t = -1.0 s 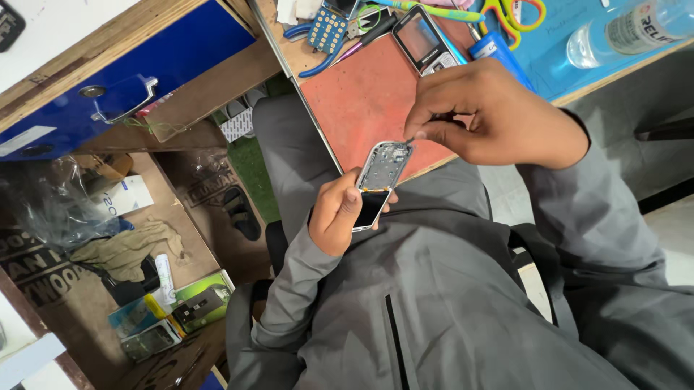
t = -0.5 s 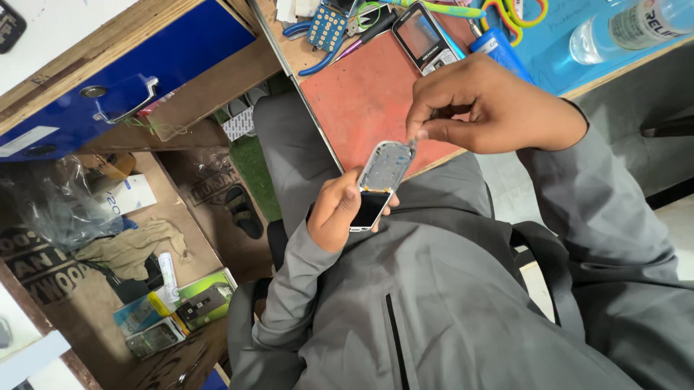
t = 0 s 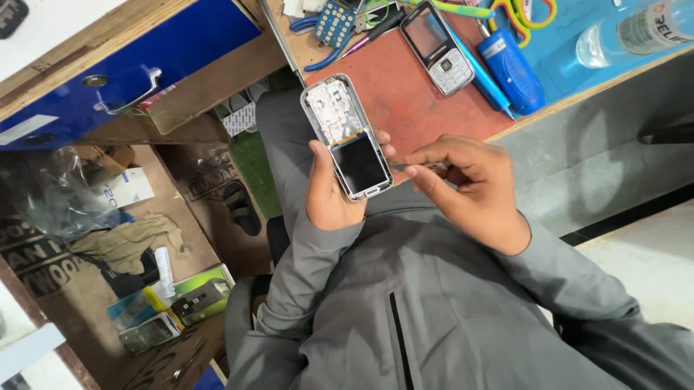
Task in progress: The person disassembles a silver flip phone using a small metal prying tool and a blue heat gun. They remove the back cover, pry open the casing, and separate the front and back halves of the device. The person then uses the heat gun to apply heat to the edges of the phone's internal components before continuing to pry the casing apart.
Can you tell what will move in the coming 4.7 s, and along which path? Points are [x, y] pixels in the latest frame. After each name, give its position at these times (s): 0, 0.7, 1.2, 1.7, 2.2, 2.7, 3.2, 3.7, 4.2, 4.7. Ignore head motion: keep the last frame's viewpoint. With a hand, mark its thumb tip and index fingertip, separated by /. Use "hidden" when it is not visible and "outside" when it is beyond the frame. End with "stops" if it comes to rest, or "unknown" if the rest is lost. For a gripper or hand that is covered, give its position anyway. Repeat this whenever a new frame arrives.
opened silver phone body: [347, 138] [351, 130] [362, 132] [364, 133] [361, 136] [362, 134] [365, 133] [370, 136] [380, 143] [372, 140]
small metal prying tool: [412, 166] [409, 174] [410, 181] [415, 177] [412, 179] [404, 161] [418, 161] [410, 154] [421, 154] [412, 154]
left hand: [310, 143]/[367, 126] [312, 139]/[372, 126] [325, 130]/[390, 145] [322, 138]/[381, 131] [324, 151]/[375, 128] [326, 142]/[380, 131] [326, 132]/[383, 127] [332, 140]/[387, 134] [346, 138]/[389, 130] [338, 140]/[385, 130]
right hand: [413, 172]/[412, 162] [407, 175]/[407, 170] [420, 184]/[420, 179] [417, 176]/[418, 171] [418, 173]/[417, 168] [412, 162]/[417, 162] [412, 162]/[407, 157] [419, 158]/[417, 156] stops

